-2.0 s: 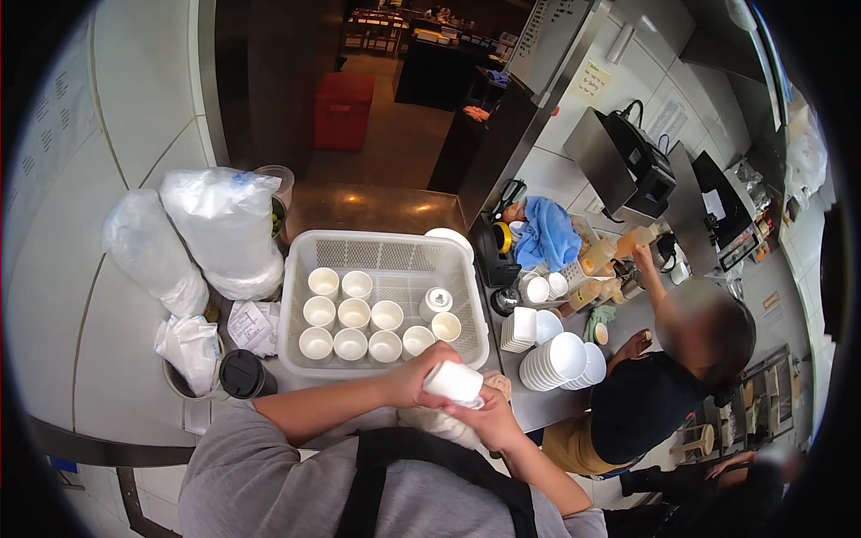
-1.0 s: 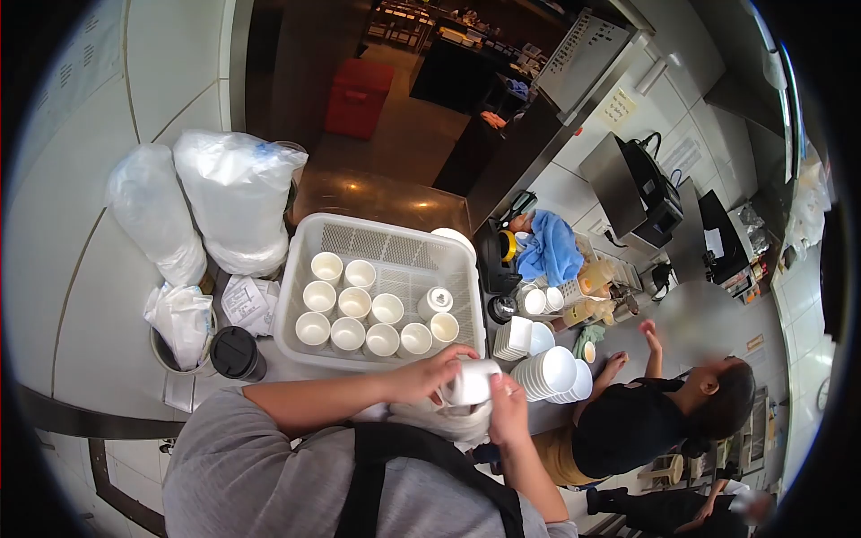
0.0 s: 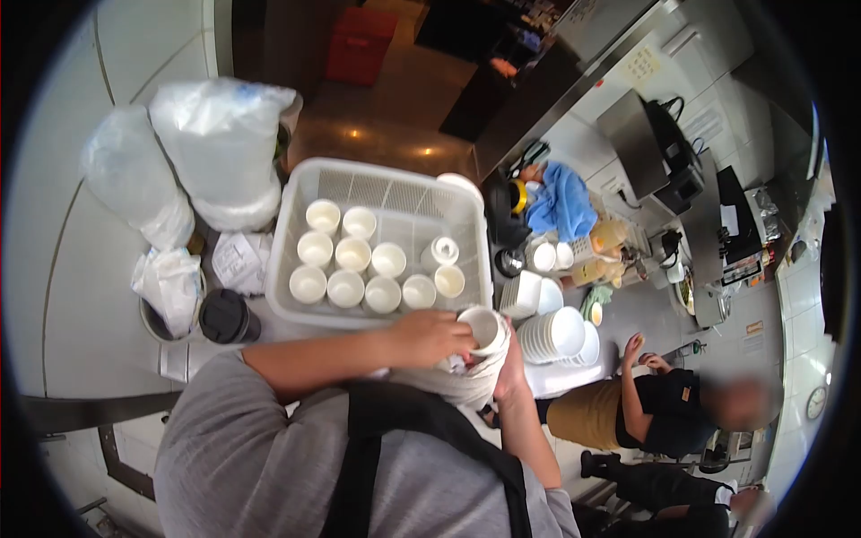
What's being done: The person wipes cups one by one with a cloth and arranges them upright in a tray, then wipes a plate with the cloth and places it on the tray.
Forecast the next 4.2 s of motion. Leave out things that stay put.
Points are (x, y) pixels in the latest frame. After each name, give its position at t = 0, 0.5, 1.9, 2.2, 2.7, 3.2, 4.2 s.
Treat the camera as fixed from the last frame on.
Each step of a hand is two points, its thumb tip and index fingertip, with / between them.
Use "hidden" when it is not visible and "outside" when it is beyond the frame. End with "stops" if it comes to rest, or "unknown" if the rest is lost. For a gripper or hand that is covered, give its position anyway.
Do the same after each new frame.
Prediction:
white ceramic cup: (480, 331) (432, 213) (406, 228) stops
white ceramic cup: (440, 254) (440, 254) (475, 342) (464, 348) (466, 344) (465, 355) (472, 338)
small white cloth: (471, 377) (467, 372) (471, 382) (477, 378) (483, 365) (464, 384) (451, 371)
left hand: (461, 358)/(469, 350) (426, 231)/(428, 229) (477, 346)/(479, 316) (462, 326)/(469, 335) (468, 333)/(468, 329) (469, 341)/(467, 336) (470, 309)/(483, 310)
right hand: (511, 318)/(479, 321) (488, 347)/(472, 352) (510, 357)/(501, 344) (487, 363)/(492, 350) (501, 360)/(497, 350) (444, 390)/(454, 361) (473, 366)/(471, 346)

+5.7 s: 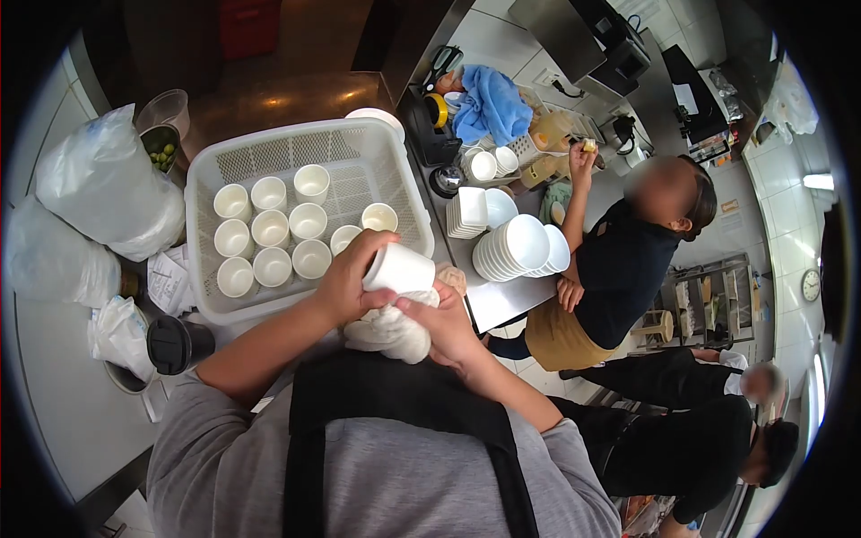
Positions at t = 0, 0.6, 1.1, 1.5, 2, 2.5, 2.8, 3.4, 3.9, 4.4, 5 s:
white ceramic cup: (400, 272) (394, 314) (403, 282) (410, 289) (377, 272) (409, 268) (408, 257) (419, 308) (398, 310) (369, 178) (347, 187)
small white cloth: (394, 331) (413, 320) (416, 271) (415, 329) (370, 271) (416, 308) (413, 306) (430, 339) (423, 300) (464, 278) (445, 283)
left hand: (400, 294)/(395, 236) (406, 276)/(414, 275) (387, 265)/(401, 267) (403, 300)/(415, 264) (382, 239)/(405, 236) (420, 287)/(398, 232) (415, 287)/(402, 243) (412, 333)/(427, 274) (403, 335)/(420, 266) (392, 203)/(368, 145) (354, 207)/(360, 170)
right hand: (399, 302)/(394, 279) (420, 279)/(422, 277) (412, 267)/(411, 243) (437, 259)/(401, 264) (378, 311)/(373, 295) (447, 241)/(399, 242) (443, 252)/(414, 244) (443, 271)/(420, 278) (402, 345)/(401, 311) (436, 294)/(446, 271) (415, 316)/(424, 285)

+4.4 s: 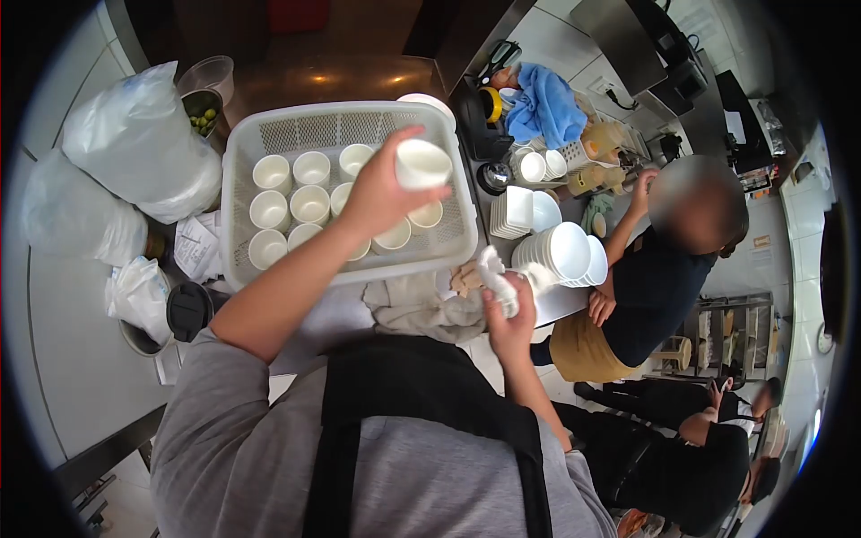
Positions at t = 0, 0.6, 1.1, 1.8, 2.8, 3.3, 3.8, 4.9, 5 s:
white ceramic cup: (422, 165) (394, 171) (391, 172) (386, 174) (375, 159) stops
white ceramic cup: (309, 204) (309, 204) (309, 204) (309, 204) (312, 204) (313, 204) (309, 190) stops
small white cloth: (506, 280) (483, 281) stops
left hand: (444, 194)/(424, 131) (399, 192)/(409, 155) (418, 213)/(420, 185) (380, 183)/(374, 162) (376, 170)/(358, 158) (313, 210)/(308, 181) (312, 209)/(302, 189) (392, 239)/(385, 227) (393, 256)/(388, 243)
right hand: (475, 292)/(489, 271) (448, 311)/(461, 281) (454, 301)/(461, 277) stops

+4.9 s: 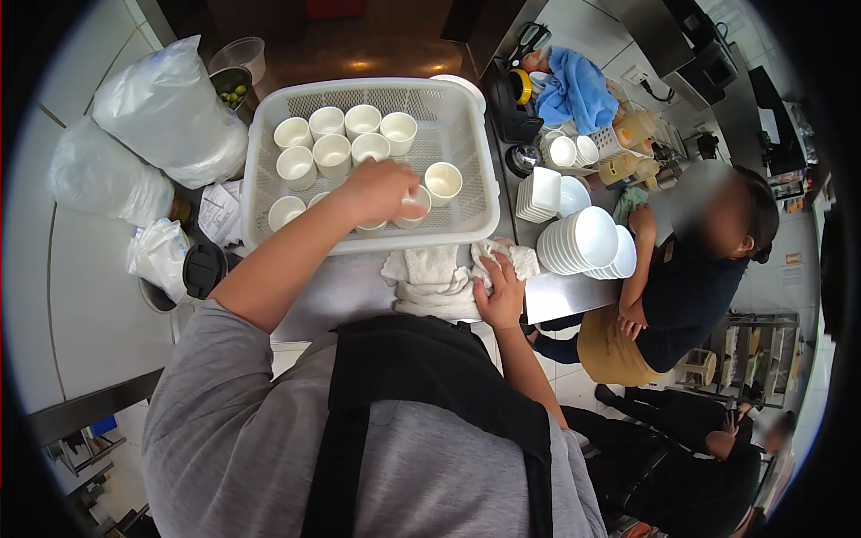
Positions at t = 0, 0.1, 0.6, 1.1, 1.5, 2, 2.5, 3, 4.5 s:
white ceramic cup: (413, 203) (414, 202) (411, 152) stops
white ceramic cup: (443, 182) (443, 182) (443, 182) (445, 181) (442, 118) (288, 76) stops
white ceramic cup: (371, 219) (371, 219) (371, 219) (371, 219) (371, 219) (371, 219) (445, 190) (443, 154) (319, 89)
left hand: (411, 209)/(404, 197) (411, 227)/(406, 214) (404, 177)/(406, 169) (427, 195)/(434, 191) (437, 130)/(438, 128) (378, 208)/(406, 184) (426, 203)/(453, 170) (417, 165)/(441, 131) (383, 278)/(395, 249)

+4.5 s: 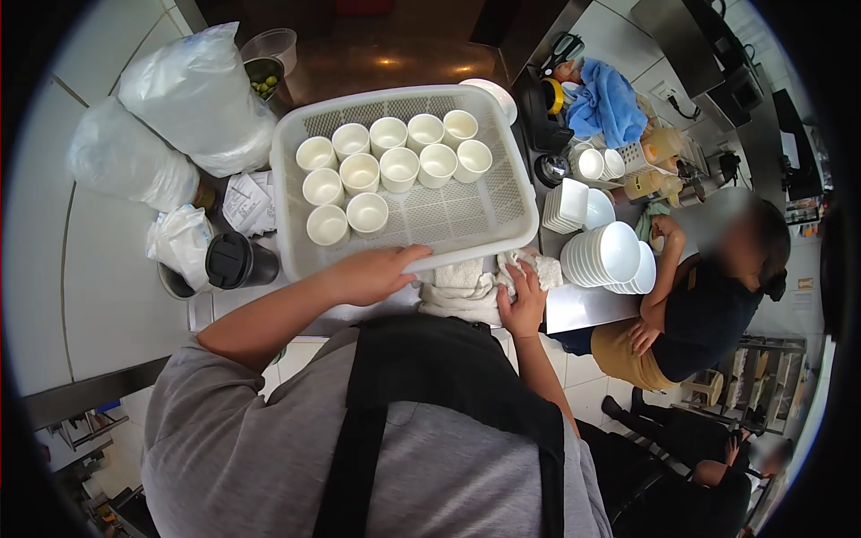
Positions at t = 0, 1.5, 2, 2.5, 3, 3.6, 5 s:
white perforated plastic tray: (402, 182) (369, 119) stops
small white plate: (490, 97) (490, 97) (495, 101) (543, 227) (503, 236) (481, 208) (393, 77)
large off-white cloth: (457, 292) (457, 292) (457, 292) (478, 287) (502, 280) (468, 256) (458, 275)
left hand: (411, 280)/(425, 252) (485, 94)/(487, 70) (472, 91)/(465, 82) (517, 201)/(517, 187) (484, 206)/(488, 195) (480, 200)/(496, 198) (376, 57)/(374, 57)
right hand: (502, 288)/(509, 267) (503, 288)/(511, 268) (503, 289)/(513, 268) (504, 300)/(518, 278) (536, 231)/(562, 214) (441, 288)/(481, 222) (493, 297)/(506, 267)

